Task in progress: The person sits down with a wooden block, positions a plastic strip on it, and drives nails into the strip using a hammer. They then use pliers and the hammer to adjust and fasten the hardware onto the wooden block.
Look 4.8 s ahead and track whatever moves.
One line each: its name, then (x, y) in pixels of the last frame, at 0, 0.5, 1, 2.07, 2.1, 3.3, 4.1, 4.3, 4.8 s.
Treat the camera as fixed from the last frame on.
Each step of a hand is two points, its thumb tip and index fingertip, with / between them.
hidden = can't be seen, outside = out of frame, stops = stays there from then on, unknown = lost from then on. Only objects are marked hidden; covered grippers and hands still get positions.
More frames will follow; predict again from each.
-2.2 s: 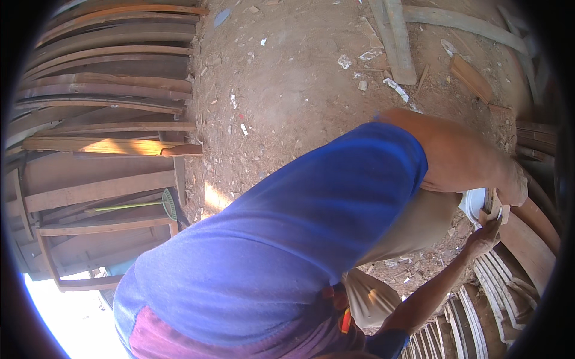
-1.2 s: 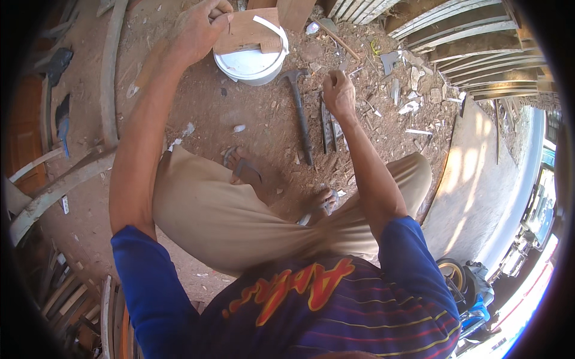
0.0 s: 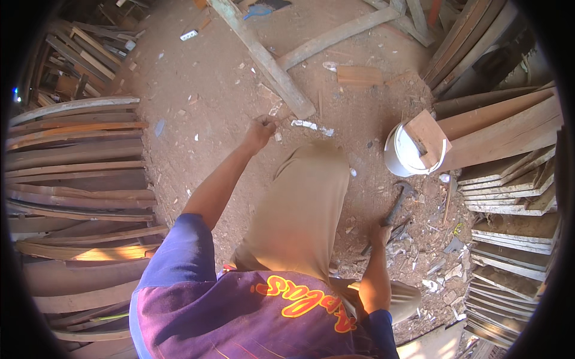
claw hammer: (392, 212) (386, 238) (334, 141) (324, 123) (324, 123) (363, 112) (357, 96) (358, 95) (363, 91)
left hand: (277, 125)/(277, 126) (296, 122)/(295, 121) (301, 120)/(299, 118) (305, 120)/(304, 122) (305, 120)/(304, 122) (354, 81)/(352, 77) (352, 81)/(349, 80) (355, 81)/(352, 81) (347, 78)/(344, 76)
right hand: (374, 221)/(387, 224) (379, 240)/(374, 246) (332, 188)/(338, 188) (323, 152)/(330, 154) (323, 151)/(331, 153) (358, 126)/(363, 134) (352, 106)/(359, 114) (354, 106)/(361, 114) (358, 100)/(365, 110)

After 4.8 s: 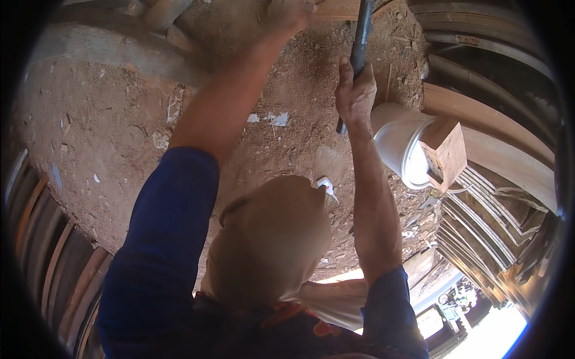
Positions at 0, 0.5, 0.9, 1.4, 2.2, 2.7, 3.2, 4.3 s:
notched wooden block: (445, 153) (445, 153) (445, 153) (445, 153) (445, 153) (445, 153) (445, 153) (433, 159)
white plastic strip: (457, 188) (457, 188) (457, 188) (457, 188) (457, 188) (457, 188) (457, 188) (454, 174)
claw hammer: (359, 49) (350, 51) (351, 57) (361, 51) (342, 97) (338, 193) (348, 193) (348, 193)
left hand: (309, 4)/(302, 0) (320, 9)/(314, 2) (323, 9)/outside (320, 2)/outside (310, 7)/outside (325, 12)/(319, 4) (385, 50)/(381, 41) (431, 154)/(457, 125)
right hand: (342, 59)/(348, 70) (340, 65)/(349, 72) (341, 68)/(354, 80) (346, 64)/(355, 74) (334, 126)/(340, 131) (333, 203)/(336, 202) (420, 197)/(426, 196) (441, 184)/(455, 170)

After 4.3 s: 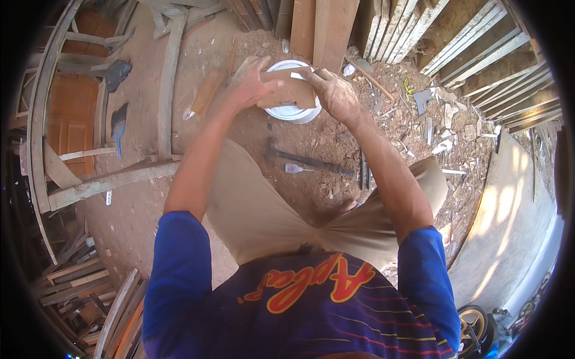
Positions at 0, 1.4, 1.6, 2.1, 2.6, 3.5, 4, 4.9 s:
claw hammer: (305, 161) (305, 161) (305, 161) (305, 161) (305, 161) (322, 142) (310, 90) (312, 92)
left hand: (278, 90)/(270, 59) (289, 68)/(287, 68) (289, 70)/(285, 69) (285, 70)/(284, 70) (288, 75)/(284, 70) (291, 80)/(288, 77) (289, 79)/(285, 77) (290, 78)/(290, 73)
right hand: (312, 88)/(301, 72) (316, 92)/(307, 80) (317, 92)/(307, 79) (315, 91)/(306, 79) (301, 133)/(298, 124) (337, 152)/(341, 147) (317, 106)/(326, 101) (322, 110)/(330, 104)

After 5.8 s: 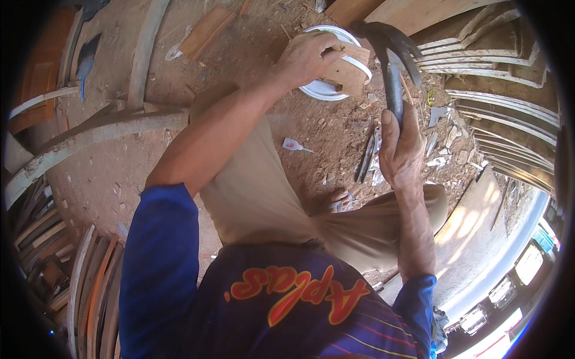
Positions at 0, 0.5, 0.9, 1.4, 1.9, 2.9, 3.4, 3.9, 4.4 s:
notched wooden block: (342, 68) (339, 74) (342, 68) (337, 65) (338, 67) (320, 74) (327, 74) (337, 76) (347, 83)
white plastic strip: (358, 64) (352, 66) (358, 64) (353, 63) (352, 62) (335, 60) (341, 63) (347, 48) (369, 61)
claw hammer: (394, 90) (377, 89) (388, 91) (336, 143) (349, 136) stops
left hand: (342, 55)/(335, 49) (342, 56)/(335, 49) (343, 55)/(337, 47) (339, 53)/(339, 44) (341, 51)/(337, 46) (332, 44)/(326, 43) (332, 37)/(328, 42) (354, 57)/(346, 48) (370, 64)/(373, 55)
right hand: (382, 111)/(388, 100) (374, 109)/(379, 107) (378, 108)/(382, 108) (335, 148)/(343, 143) (353, 85)/(367, 62) (341, 75)/(342, 60) (345, 73)/(348, 59) (358, 69)/(360, 60) (382, 68)/(378, 67)

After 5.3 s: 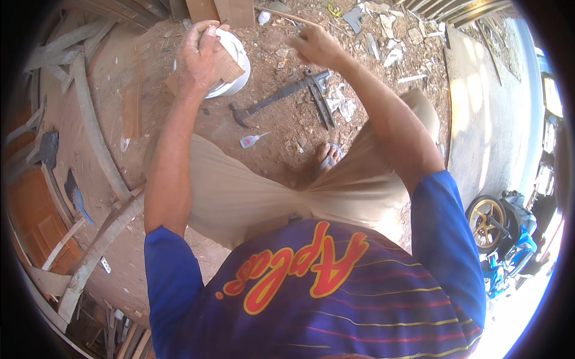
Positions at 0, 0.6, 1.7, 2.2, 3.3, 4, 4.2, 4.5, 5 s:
white plastic strip: (217, 32) (254, 34) (250, 50) (248, 45) (242, 43) (241, 43) (241, 43) (237, 41) (194, 44)
long-handled pliers: (320, 101) (327, 91) (302, 83) (301, 82) (280, 59) (277, 94) (283, 113) (324, 100) (260, 23)
thin metal nail: hidden (277, 25) (268, 49) (266, 47) (254, 44) (255, 50) (251, 37) (245, 17) outside
left hand: (213, 28)/(216, 23) (262, 37)/(264, 27) (257, 49)/(267, 38) (255, 51)/(262, 38) (243, 32)/(252, 44) (252, 33)/(257, 45) (238, 27)/(250, 38) (221, 25)/(239, 34) (189, 29)/(202, 32)
right hand: (283, 40)/(297, 51) (328, 101)/(340, 83) (340, 91)/(319, 80) (332, 93)/(316, 90) (314, 106)/(294, 80) (305, 112)/(293, 83) (310, 128)/(295, 103) (344, 131)/(334, 95) (279, 55)/(279, 45)

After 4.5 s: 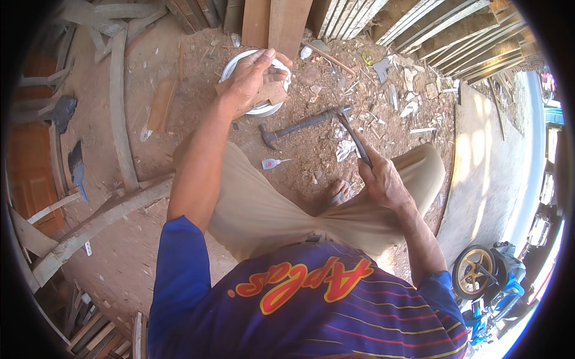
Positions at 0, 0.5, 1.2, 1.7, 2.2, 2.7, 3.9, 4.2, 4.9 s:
notched wooden block: (256, 90) (253, 90) (253, 90) (253, 90) (261, 88) (262, 87) (264, 89) (265, 89) (270, 86)
white plastic strip: (284, 70) (245, 61) (227, 122) (234, 88) (253, 81) (257, 81) (256, 79) (259, 78) (262, 76)
claw hammer: (301, 126) (301, 126) (301, 126) (301, 126) (301, 126) (301, 126) (296, 127) (299, 129) (302, 85)
long-handled pliers: (354, 136) (317, 60) (306, 42) (295, 85) (303, 102) (303, 101) (333, 153) stops
thin metal nail: (298, 51) (296, 20) (287, 3) (249, 58) (266, 85) (268, 84) hidden hidden hidden
left hand: (275, 51)/(287, 64) (245, 47)/(253, 52) (224, 95)/(227, 91) (233, 95)/(228, 93) (245, 86)/(246, 78) (258, 86)/(259, 79) (250, 74)/(246, 74) (257, 76)/(254, 75) (262, 80)/(256, 73)
right hand: (362, 165)/(358, 134) (321, 91)/(319, 82) (311, 69)/(310, 69) (319, 103)/(310, 90) (326, 116)/(325, 110) (325, 115)/(326, 109) (315, 132)/(312, 127) (310, 126)/(306, 121) (318, 110)/(325, 107)

